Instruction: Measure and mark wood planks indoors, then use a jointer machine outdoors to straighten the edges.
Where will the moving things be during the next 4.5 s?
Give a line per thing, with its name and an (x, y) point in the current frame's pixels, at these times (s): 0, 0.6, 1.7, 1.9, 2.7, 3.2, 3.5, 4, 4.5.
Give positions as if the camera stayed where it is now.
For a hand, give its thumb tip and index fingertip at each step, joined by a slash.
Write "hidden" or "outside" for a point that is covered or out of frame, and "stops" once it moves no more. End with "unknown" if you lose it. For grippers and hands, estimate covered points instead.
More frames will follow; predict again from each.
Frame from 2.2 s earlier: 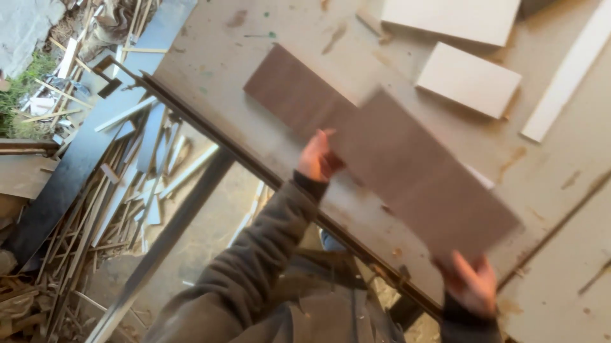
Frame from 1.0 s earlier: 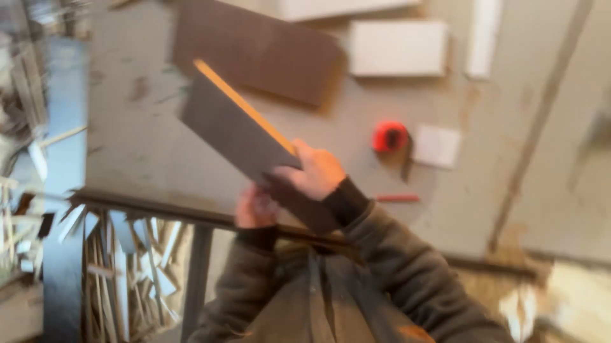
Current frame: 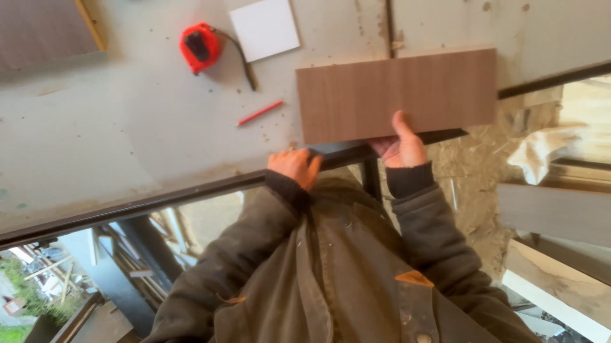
brown wood-grain plank: (396, 95) (399, 101) (380, 101) (378, 110) (377, 112) (380, 110) (382, 105) (373, 106) (370, 107)
left hand: (326, 159)/(311, 161) (323, 175)/(320, 179) (291, 148)/(284, 131) (282, 145)/(272, 129) (293, 126)/(278, 105) (288, 126)/(276, 99) (289, 126)/(279, 98) (293, 126)/(279, 97) (284, 123)/(271, 96)
right hand: (401, 113)/(389, 108) (354, 101)/(376, 66) (444, 98)/(484, 79) (381, 94)/(405, 61) (371, 94)/(387, 70) (372, 93)/(385, 71) (375, 88)/(387, 67) (379, 89)/(396, 64) (379, 94)/(395, 64)

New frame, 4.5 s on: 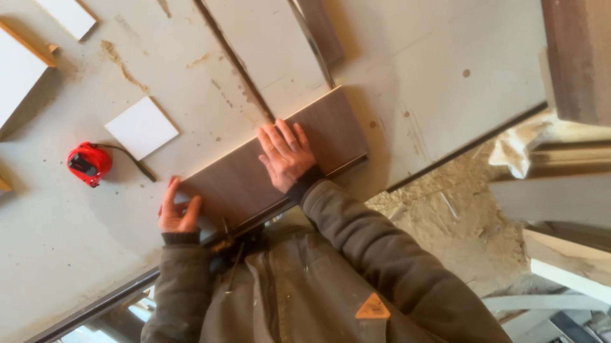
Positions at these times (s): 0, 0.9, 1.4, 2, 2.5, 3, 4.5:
brown wood-grain plank: (272, 162) (270, 162) (269, 160) (272, 159) (270, 157) (269, 158) (308, 129)
left hand: (198, 200)/(175, 181) (198, 196)/(175, 179) (198, 195)/(174, 178) (198, 193)/(175, 177) (197, 188)/(173, 173) (199, 187)/(174, 172) (281, 234)/(266, 183)
right hand: (263, 155)/(261, 128) (263, 151)/(259, 130) (263, 149)/(259, 128) (263, 150)/(261, 129) (263, 149)/(262, 129) (261, 151)/(259, 131) (397, 166)/(391, 120)

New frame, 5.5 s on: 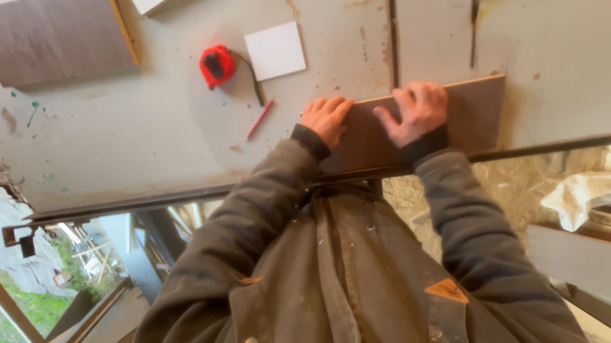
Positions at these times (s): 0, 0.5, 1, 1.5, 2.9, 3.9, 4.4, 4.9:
brown wood-grain plank: (411, 126) (404, 124) (402, 126) (407, 124) (401, 138) (142, 242) outside outside
left hand: (343, 129)/(351, 100) (356, 169)/(348, 105) (355, 168)/(360, 104) (354, 172)/(361, 111) (369, 125)/(358, 105) (167, 286)/(173, 265) outside outside
right hand: (378, 111)/(395, 96) (364, 123)/(380, 95) (370, 115)/(383, 91) (371, 115)/(385, 92) (376, 123)/(390, 105) (419, 183)/(435, 183) (343, 230)/(352, 222) (206, 277)/(209, 270)

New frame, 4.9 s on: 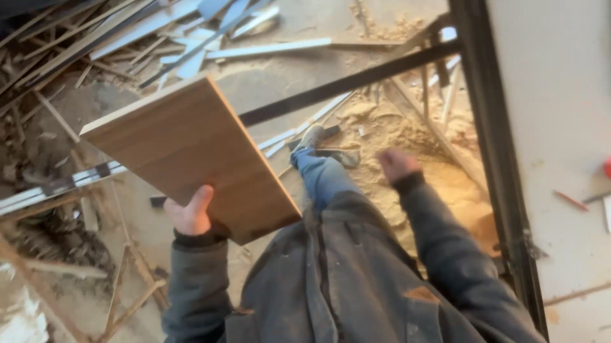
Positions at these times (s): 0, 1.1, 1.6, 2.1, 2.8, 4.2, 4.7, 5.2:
brown wood-grain plank: (196, 157) outside outside outside outside outside outside outside
left hand: (207, 187)/(196, 169) outside outside outside outside outside outside outside
right hand: (378, 156)/(382, 157) (403, 20)/(405, 34) (414, 4)/(415, 10) (410, 19)/(411, 20) (406, 24)/(406, 26) outside outside outside

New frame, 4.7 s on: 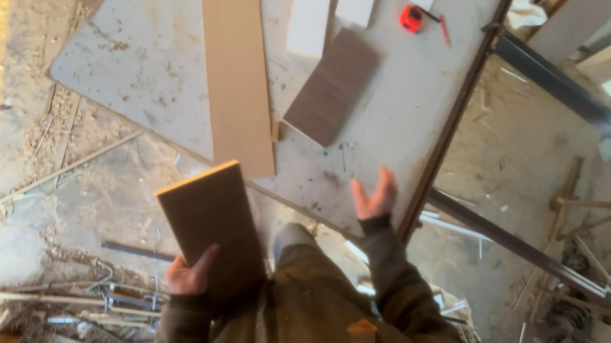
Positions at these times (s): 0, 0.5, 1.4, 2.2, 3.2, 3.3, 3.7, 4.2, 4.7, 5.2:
brown wood-grain plank: (331, 88) (338, 82) outside outside outside outside outside outside outside outside
brown wood-grain plank: (212, 233) (100, 214) outside outside outside outside outside outside outside outside
left hand: (213, 251)/(210, 243) (122, 225)/(105, 214) outside outside outside outside outside outside outside outside
right hand: (355, 183)/(382, 168) (306, 66)/(352, 69) outside/(43, 98) outside outside outside outside outside outside outside

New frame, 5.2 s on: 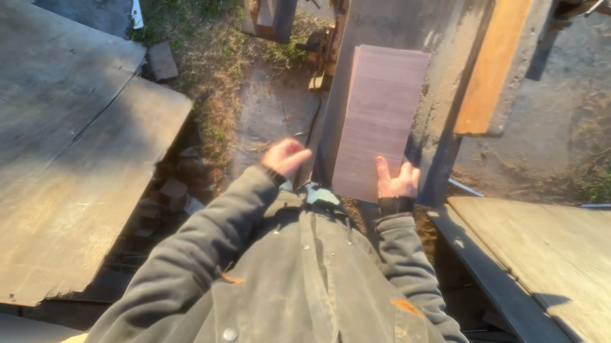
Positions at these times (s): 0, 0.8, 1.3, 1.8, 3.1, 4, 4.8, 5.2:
brown wood-grain plank: (346, 116) (348, 88) (372, 106) stops
brown wood-grain plank: (380, 124) (373, 103) (393, 99) (511, 45) (518, 1) outside outside outside
left hand: (308, 153)/(302, 147) (310, 69)/(308, 72) (401, 116)/(401, 120) (537, 83)/(510, 36) (536, 57)/(516, 8) (536, 51)/outside (542, 31)/outside (547, 14)/outside
right hand: (379, 158)/(404, 159) (335, 135)/(400, 118) (366, 139)/(422, 120) (484, 113)/(499, 121) (489, 70)/(526, 61) (495, 58)/(520, 52) (500, 31)/(524, 26) (502, 16)/(530, 9)

